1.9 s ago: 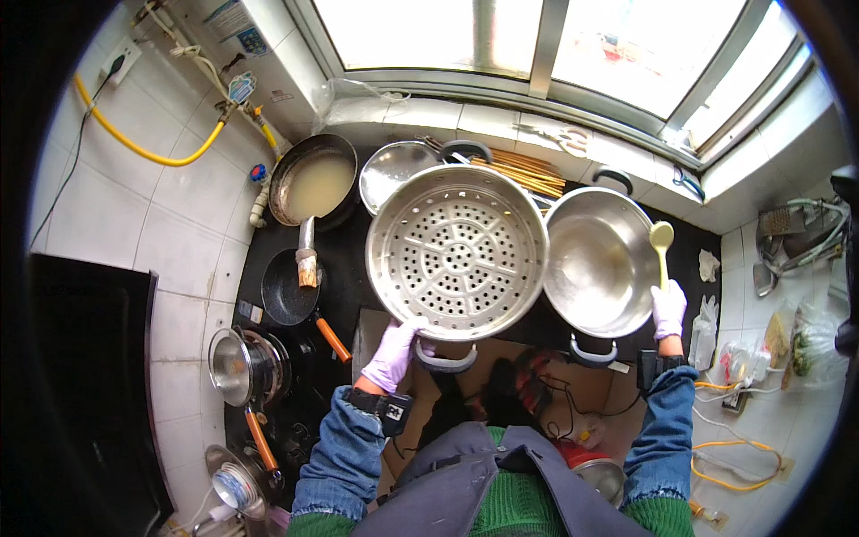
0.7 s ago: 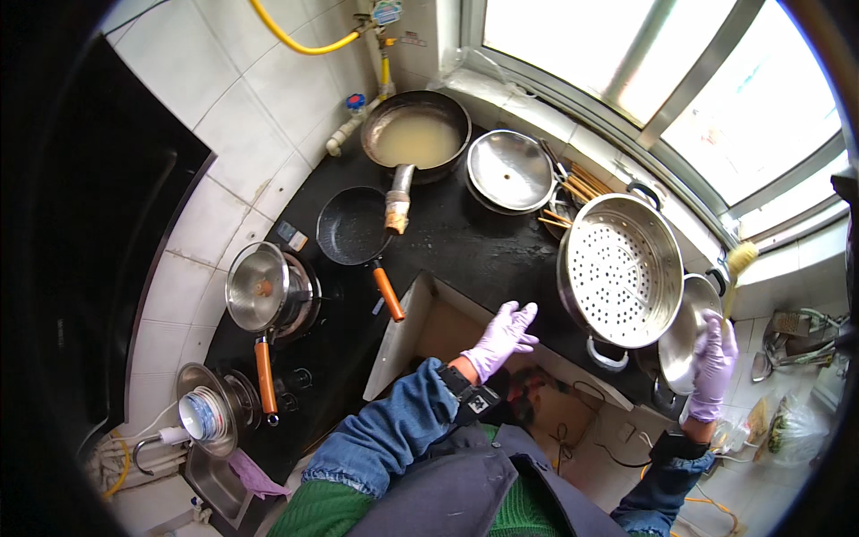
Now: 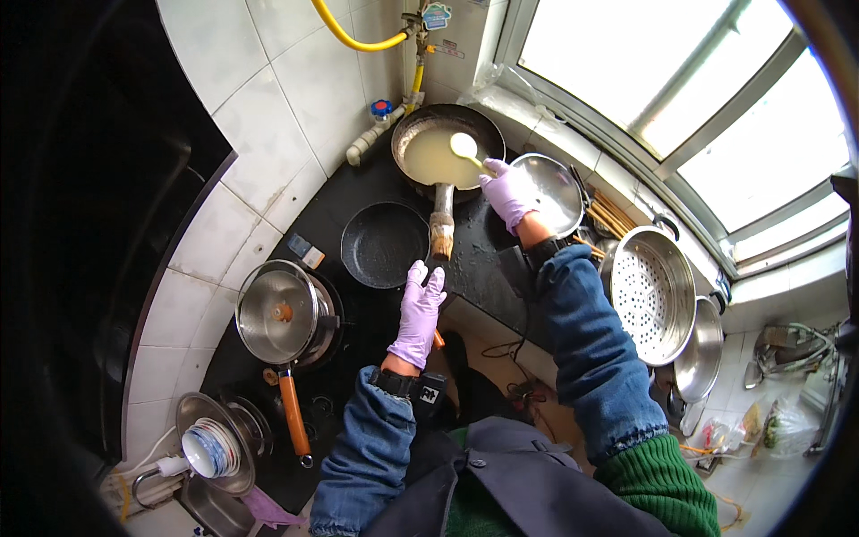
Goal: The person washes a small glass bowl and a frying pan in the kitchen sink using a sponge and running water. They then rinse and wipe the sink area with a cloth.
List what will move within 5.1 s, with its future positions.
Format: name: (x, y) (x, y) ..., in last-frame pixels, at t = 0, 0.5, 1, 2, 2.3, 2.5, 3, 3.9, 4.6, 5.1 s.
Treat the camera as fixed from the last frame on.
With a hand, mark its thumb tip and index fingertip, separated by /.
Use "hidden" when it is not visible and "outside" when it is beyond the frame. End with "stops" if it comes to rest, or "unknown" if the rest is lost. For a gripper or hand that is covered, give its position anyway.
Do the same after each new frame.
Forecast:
yellow dish brush: (472, 154) (466, 166) (415, 154) (405, 156) (419, 204) (471, 205) (446, 145) (486, 148) (414, 151) (491, 161)
left hand: (436, 273)/(424, 260) (455, 236)/(442, 235) (447, 255)/(433, 251) (440, 259)/(429, 255) (440, 259)/(429, 256) (440, 257)/(427, 256) (440, 258)/(429, 256) (440, 262)/(424, 256) (439, 260)/(427, 254) (429, 257)/(415, 250)
right hand: (479, 179)/(485, 165) (475, 172)/(475, 176) (424, 162)/(422, 158) (418, 159)/(415, 166) (441, 197)/(434, 203) (487, 197)/(484, 200) (459, 155)/(455, 154) (496, 145)/(496, 143) (436, 155)/(429, 151) (504, 164)/(504, 167)

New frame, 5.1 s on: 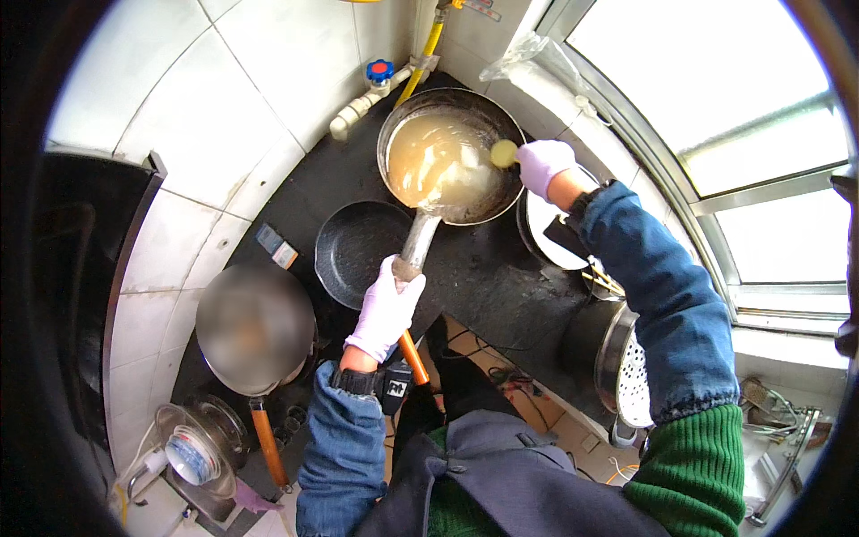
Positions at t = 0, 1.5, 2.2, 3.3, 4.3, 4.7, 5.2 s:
yellow dish brush: (511, 156) (475, 190) (475, 190) (475, 190) (475, 190) (434, 230) (382, 203)
large worn frying pan with metal handle: (451, 157) (453, 157) (453, 157) (453, 157) (444, 195) (430, 228) (424, 232)
small black frying pan with orange handle: (366, 254) (368, 258) (529, 445) (661, 432) (665, 481) hidden hidden
left hand: (421, 280)/(405, 263) (381, 378)/(388, 370) (427, 400)/(431, 394) (414, 350)/(398, 332) (398, 311)/(376, 296) (394, 363)/(370, 339) (402, 373)/(378, 337)
right hand: (528, 165)/(526, 167) (393, 342)/(406, 334) (540, 470)/(540, 456) (617, 447)/(612, 451) (456, 331)/(461, 307) (459, 255)/(443, 245) (396, 228)/(388, 217)

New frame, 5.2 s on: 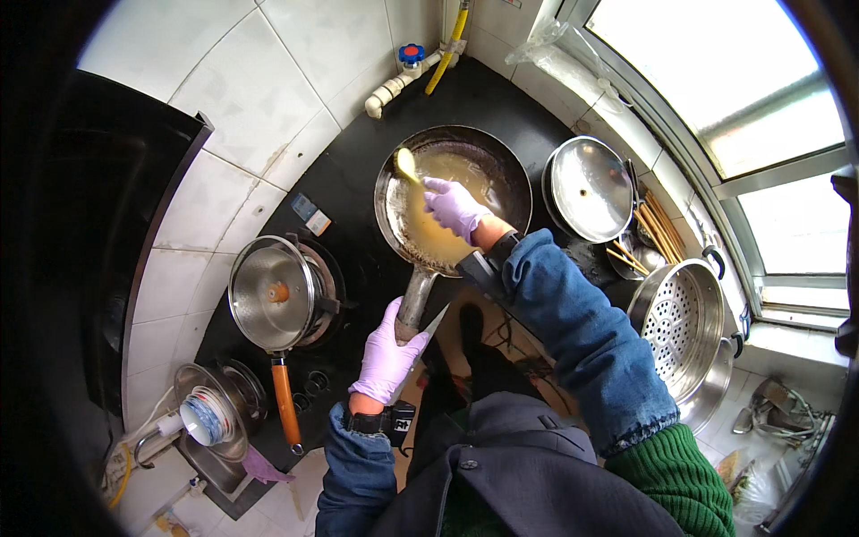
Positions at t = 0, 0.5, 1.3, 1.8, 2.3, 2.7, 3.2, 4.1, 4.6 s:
yellow dish brush: (413, 175) (525, 205) (493, 138) (521, 185) (427, 241) (474, 149) (498, 207) (464, 198) (460, 232)
right hand: (427, 198)/(419, 188) (537, 199)/(537, 193) (504, 139)/(508, 139) (538, 192)/(540, 191) (459, 254)/(459, 249) (471, 171)/(476, 174) (505, 221)/(503, 217) (483, 216)/(481, 212) (484, 237)/(475, 232)

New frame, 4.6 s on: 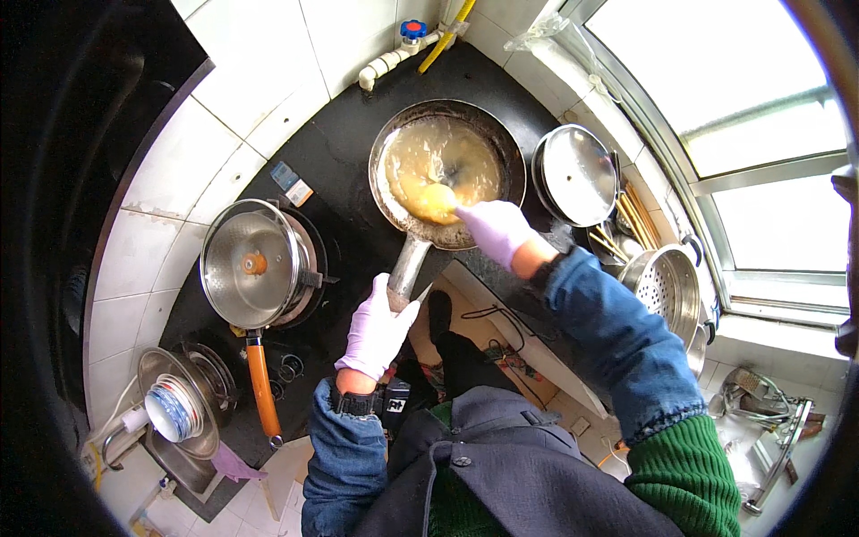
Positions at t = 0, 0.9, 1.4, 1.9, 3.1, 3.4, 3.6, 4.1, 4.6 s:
yellow dish brush: (448, 208) (518, 156) (459, 175) (439, 125) (438, 180) (439, 141) (420, 124) (481, 228) (450, 210)
right hand: (474, 213)/(464, 208) (523, 150)/(525, 140) (474, 191)/(466, 183) (466, 134)/(459, 128) (453, 194)/(451, 191) (443, 167)/(440, 166) (420, 155)/(421, 154) (509, 225)/(493, 227) (473, 224)/(454, 212)

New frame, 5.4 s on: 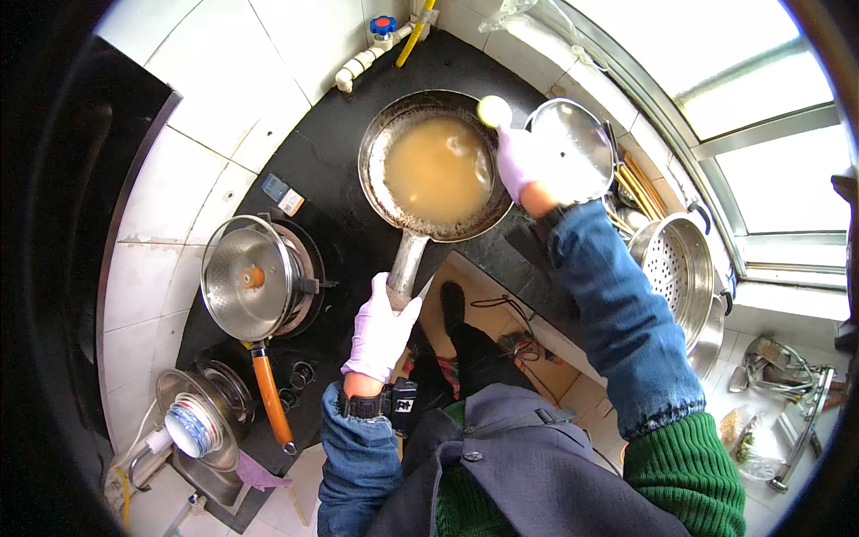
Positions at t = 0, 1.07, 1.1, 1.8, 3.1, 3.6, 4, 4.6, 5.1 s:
yellow dish brush: (499, 122) (467, 113) (474, 121) (451, 122) (458, 156) (487, 110) (456, 215) (479, 160) (366, 196)
left hand: (416, 302)/(393, 281) (418, 300)/(394, 282) (419, 299)/(394, 282) (416, 299)/(393, 282) (416, 298)/(393, 279) (419, 297)/(390, 273) (419, 296)/(391, 273) (384, 307)/(365, 281) (381, 298)/(359, 279)
right hand: (497, 142)/(502, 144) (484, 127)/(484, 123) (486, 134)/(488, 133) (451, 134)/(451, 139) (469, 167)/(461, 163) (500, 118)/(505, 119) (479, 223)/(478, 220) (494, 166)/(493, 164) (385, 208)/(374, 211)

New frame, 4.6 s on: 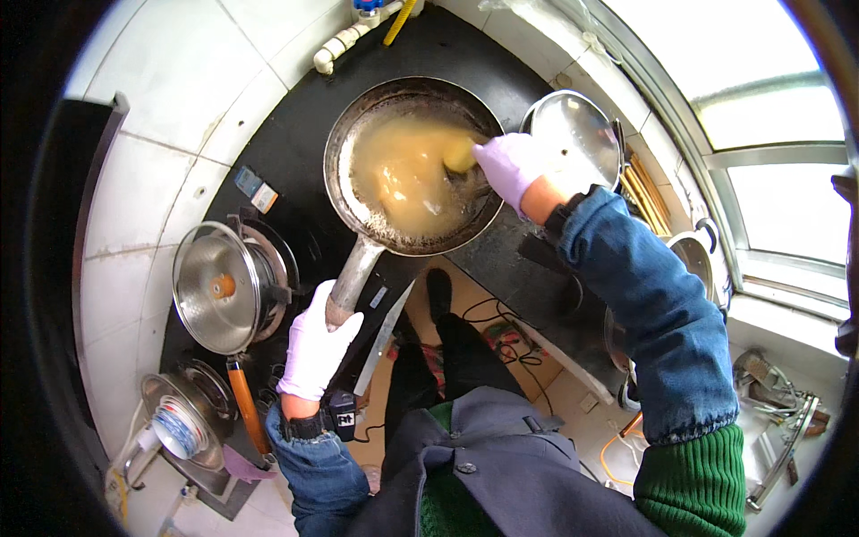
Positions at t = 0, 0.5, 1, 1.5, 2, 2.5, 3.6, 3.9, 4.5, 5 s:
yellow dish brush: (470, 154) (343, 192) (472, 160) (436, 205) (401, 185) (418, 178) (435, 99) (466, 148) (464, 144) (377, 251)
left hand: (360, 319)/(340, 290) (357, 310)/(334, 288) (357, 308)/(335, 288) (360, 303)/(338, 289) (360, 301)/(336, 289) (360, 302)/(335, 286) (362, 299)/(339, 286) (364, 298)/(340, 288) (361, 305)/(334, 292) (365, 306)/(335, 288)
right hand: (487, 163)/(485, 160) (363, 207)/(352, 208) (496, 173)/(494, 167) (458, 210)/(450, 206) (427, 191)/(422, 189) (444, 183)/(444, 182) (449, 110)/(446, 107) (488, 164)/(483, 159) (479, 180)/(471, 161) (409, 258)/(393, 247)

